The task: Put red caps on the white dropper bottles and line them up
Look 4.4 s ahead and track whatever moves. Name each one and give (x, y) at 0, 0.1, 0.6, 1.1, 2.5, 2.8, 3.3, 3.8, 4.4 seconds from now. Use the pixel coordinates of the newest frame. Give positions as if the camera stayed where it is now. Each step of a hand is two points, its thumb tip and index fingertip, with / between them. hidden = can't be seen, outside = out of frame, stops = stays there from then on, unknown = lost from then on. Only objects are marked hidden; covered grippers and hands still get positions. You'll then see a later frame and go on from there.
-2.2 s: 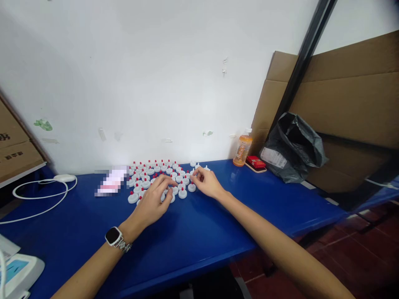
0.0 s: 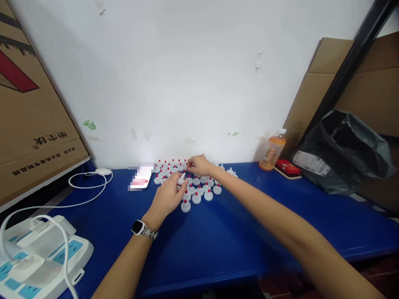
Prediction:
white dropper bottle: (181, 179) (184, 181) (194, 186) (196, 186) hidden hidden hidden hidden hidden
white dropper bottle: (222, 168) (222, 168) (222, 168) (222, 168) hidden hidden (221, 168) (179, 163) (173, 170)
small red cap: (188, 167) (189, 164) (198, 179) (198, 180) hidden hidden hidden hidden hidden
left hand: (188, 180)/(185, 179) (190, 182)/(187, 181) (199, 190)/(198, 189) (199, 191)/(196, 189) (184, 182)/(180, 185) (198, 184)/(195, 187) (211, 173)/(207, 177) (181, 165)/(181, 164) (176, 171)/(178, 173)
right hand: (188, 169)/(190, 170) (189, 165)/(191, 166) (198, 179)/(199, 181) (197, 180)/(200, 180) (191, 168)/(191, 166) (225, 166)/(222, 165) (223, 165)/(223, 166) (189, 155)/(187, 159) (185, 168)/(185, 169)

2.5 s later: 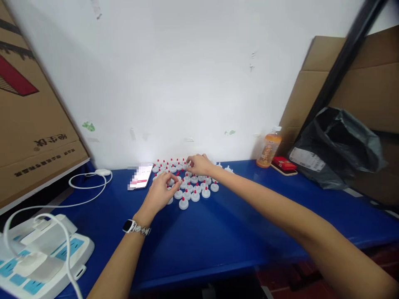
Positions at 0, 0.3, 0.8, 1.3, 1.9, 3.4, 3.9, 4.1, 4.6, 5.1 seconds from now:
white dropper bottle: hidden hidden (220, 167) (177, 160) (169, 168) (204, 171) (191, 182) (190, 184) hidden hidden
white dropper bottle: (213, 163) (213, 163) (213, 163) (213, 163) (213, 163) (213, 163) (213, 163) (213, 163) (214, 163) (193, 166)
small red cap: hidden hidden hidden hidden (181, 167) (207, 169) (192, 177) hidden hidden hidden
left hand: (181, 180)/(178, 183) (195, 182)/(192, 185) (207, 171)/(204, 175) (178, 164)/(178, 163) (173, 170)/(175, 172) (192, 186)/(194, 176) (186, 187)/(189, 188) (187, 187)/(188, 188) (198, 182)/(199, 184) (194, 179)/(193, 167)
right hand: (188, 167)/(188, 165) (221, 164)/(219, 163) (220, 163)/(220, 165) (186, 154)/(184, 158) (182, 167)/(183, 168) (207, 167)/(211, 168) (194, 179)/(194, 180) (192, 181)/(190, 182) (214, 163)/(215, 156) (199, 164)/(195, 164)

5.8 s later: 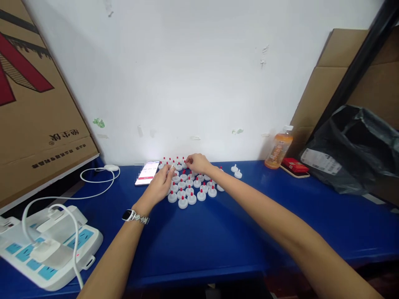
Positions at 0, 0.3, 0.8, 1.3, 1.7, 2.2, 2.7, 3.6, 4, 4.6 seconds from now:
white dropper bottle: (172, 168) (175, 169) (185, 174) (198, 180) (198, 181) (198, 181) (214, 197) hidden hidden hidden
white dropper bottle: (238, 174) (238, 174) (238, 174) (238, 174) (238, 174) (238, 174) (238, 174) (234, 178) (232, 179) (178, 175)
small red cap: hidden (184, 169) (192, 165) (202, 174) (202, 175) (202, 175) (214, 191) hidden hidden hidden
left hand: (175, 169)/(175, 173) (178, 170)/(178, 174) (191, 176)/(190, 175) (202, 187)/(201, 171) (201, 187)/(201, 169) (202, 186)/(201, 167) (204, 195)/(200, 190) (222, 180)/(219, 184) (220, 182)/(218, 185) (185, 177)/(184, 174)
right hand: (189, 164)/(187, 165) (186, 170)/(185, 169) (191, 166)/(192, 165) (202, 174)/(201, 174) (202, 175)/(201, 176) (203, 172)/(204, 182) (217, 195)/(217, 194) (226, 169)/(224, 169) (232, 176)/(231, 175) (196, 162)/(195, 164)

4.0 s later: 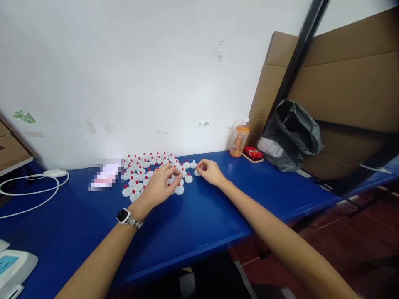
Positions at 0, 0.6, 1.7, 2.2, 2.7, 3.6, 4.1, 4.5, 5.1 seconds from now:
white dropper bottle: (198, 172) (137, 174) (151, 180) (153, 185) (152, 182) (160, 182) (162, 186) (163, 186) (160, 183)
small red cap: hidden (159, 158) (157, 166) (171, 226) (169, 194) (163, 177) (164, 181) (164, 181) (158, 178)
left hand: (182, 176)/(181, 179) (144, 176)/(146, 173) (157, 184)/(157, 179) (159, 184)/(159, 182) (157, 183)/(157, 179) (163, 188)/(164, 183) (166, 192)/(168, 176) (168, 192)/(168, 172) (153, 193)/(152, 193)
right hand: (197, 169)/(197, 168) (160, 158)/(159, 161) (161, 167)/(162, 164) (159, 206)/(162, 197) (166, 195)/(170, 194) (164, 175)/(167, 178) (165, 178)/(169, 185) (164, 180)/(172, 183) (161, 179)/(163, 179)

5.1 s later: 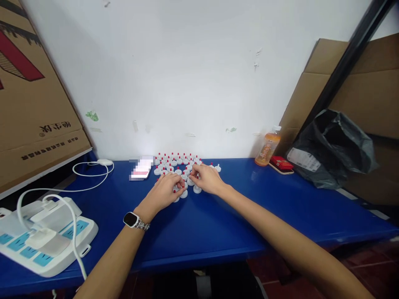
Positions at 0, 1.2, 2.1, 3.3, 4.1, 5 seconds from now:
small red cap: hidden hidden (184, 161) (227, 158) (229, 158) (226, 161)
left hand: (185, 188)/(183, 188) (177, 177)/(178, 177) (180, 178)/(179, 181) (206, 169)/(205, 173) (220, 162)/(218, 159) (221, 159)/(214, 162)
right hand: (191, 177)/(193, 177) (184, 161)/(183, 161) (183, 162)/(184, 162) (226, 154)/(226, 158) (231, 157)/(229, 159) (226, 160)/(228, 160)

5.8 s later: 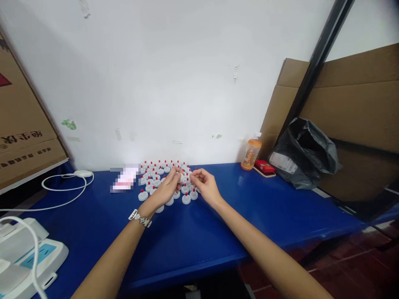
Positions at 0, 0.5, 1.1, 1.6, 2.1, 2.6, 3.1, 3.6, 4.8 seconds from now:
white dropper bottle: (182, 177) (183, 179) (182, 180) (177, 182) (184, 181) (194, 164) (192, 167) hidden hidden
small red cap: (191, 175) (186, 177) (186, 179) (180, 181) (186, 180) (195, 160) (193, 163) hidden hidden
left hand: (181, 173)/(183, 177) (182, 177)/(182, 181) (183, 177)/(181, 184) (173, 174)/(177, 183) unknown
right hand: (190, 176)/(192, 177) (187, 176)/(190, 180) (186, 177)/(187, 184) (183, 182)/(181, 181) (188, 182)/(189, 184) (197, 161)/(195, 162) (193, 164)/(191, 164) (178, 195)/(178, 177) (185, 192)/(183, 175)

